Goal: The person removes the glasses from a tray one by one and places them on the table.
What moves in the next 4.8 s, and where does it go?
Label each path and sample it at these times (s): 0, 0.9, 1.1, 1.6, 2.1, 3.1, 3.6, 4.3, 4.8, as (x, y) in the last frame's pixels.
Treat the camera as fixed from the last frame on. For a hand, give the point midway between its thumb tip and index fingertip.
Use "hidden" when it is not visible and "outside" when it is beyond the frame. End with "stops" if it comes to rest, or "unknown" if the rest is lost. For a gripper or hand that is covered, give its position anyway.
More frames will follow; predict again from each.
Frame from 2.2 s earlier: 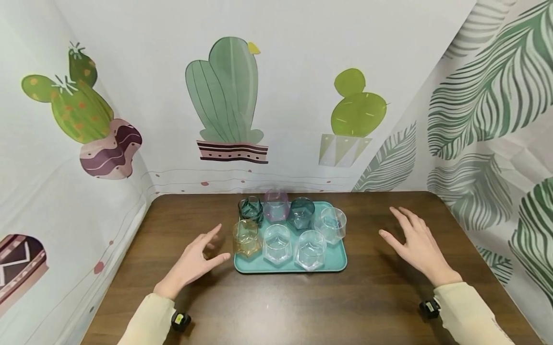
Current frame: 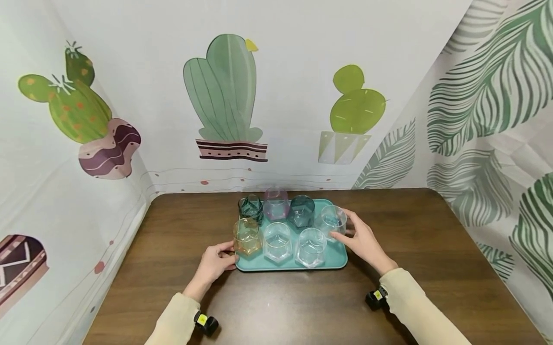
clear faceted glass: (331, 222) (363, 208) (372, 204) (393, 198) (404, 197) stops
right hand: (336, 221) (370, 207) (380, 203) (401, 196) (412, 195) (415, 195) (423, 196) (414, 205) (387, 214)

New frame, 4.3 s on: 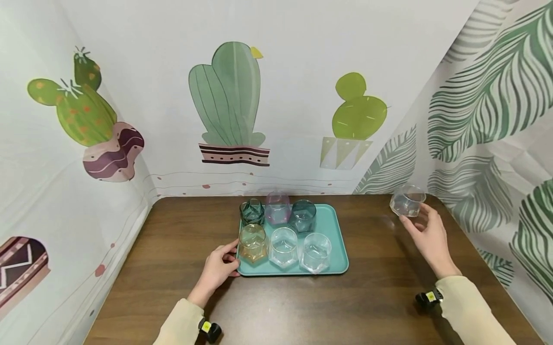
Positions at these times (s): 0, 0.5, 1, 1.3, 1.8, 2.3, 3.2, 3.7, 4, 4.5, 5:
clear faceted glass: (314, 253) (314, 253) (314, 253) (314, 253) (314, 253) (315, 252) (338, 239) (360, 222) (370, 212) (377, 204) (379, 201)
right hand: (414, 210) (388, 218) (356, 232) (338, 244) (323, 251) (321, 249) (344, 237) (368, 219) (378, 209) (386, 200) (388, 198)

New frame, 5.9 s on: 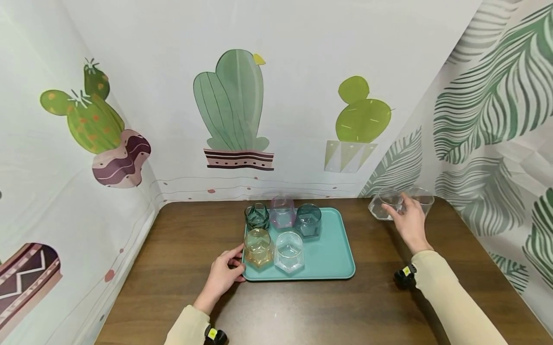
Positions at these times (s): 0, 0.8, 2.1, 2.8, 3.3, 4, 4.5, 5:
clear faceted glass: (289, 252) (289, 252) (289, 252) (288, 252) (289, 252) (305, 253) (324, 247) (343, 230)
right hand: (396, 200) (399, 205) (313, 243) (292, 248) (291, 248) (307, 250) (328, 243) (349, 227)

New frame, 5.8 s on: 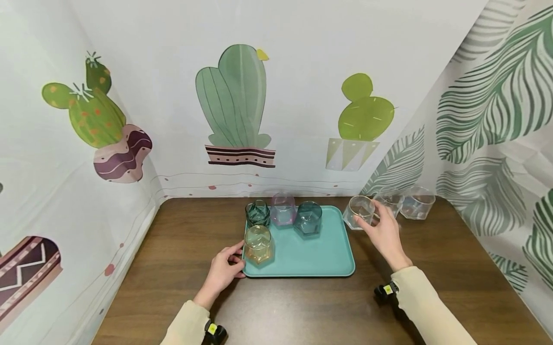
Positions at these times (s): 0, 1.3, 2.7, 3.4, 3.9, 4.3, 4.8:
smoky gray faceted glass: (308, 218) (308, 218) (308, 218) (308, 218) (310, 218) (312, 221) (320, 230)
right hand: (366, 210) (367, 202) (347, 204) (314, 212) (312, 213) (314, 216) (321, 227)

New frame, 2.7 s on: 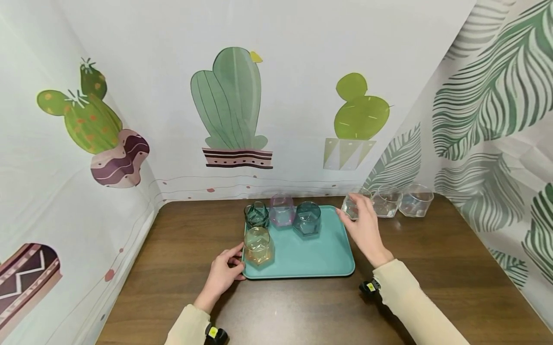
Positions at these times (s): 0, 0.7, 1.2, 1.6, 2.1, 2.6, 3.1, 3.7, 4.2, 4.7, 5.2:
smoky gray faceted glass: (308, 219) (308, 219) (309, 219) (311, 221) (318, 230) (336, 239) (355, 238) (387, 233) (414, 228) (433, 227) (436, 226)
right hand: (345, 203) (313, 212) (310, 214) (313, 216) (320, 227) (338, 235) (359, 236) (393, 231) (420, 227) (443, 222) (447, 221)

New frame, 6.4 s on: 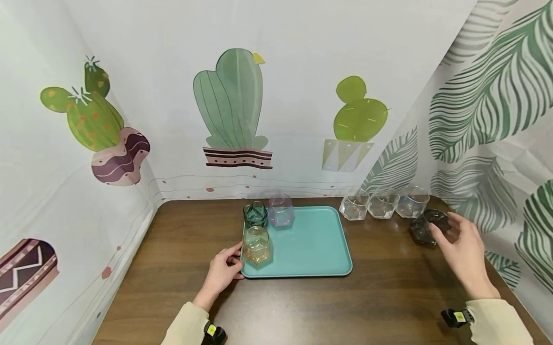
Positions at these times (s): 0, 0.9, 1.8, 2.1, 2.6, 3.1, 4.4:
amber faceted glass: (257, 246) (257, 246) (257, 246) (257, 246) (257, 246) (256, 245) (308, 242)
right hand: (443, 221) (381, 223) (307, 238) (287, 239) (264, 240) (256, 240) (309, 238)

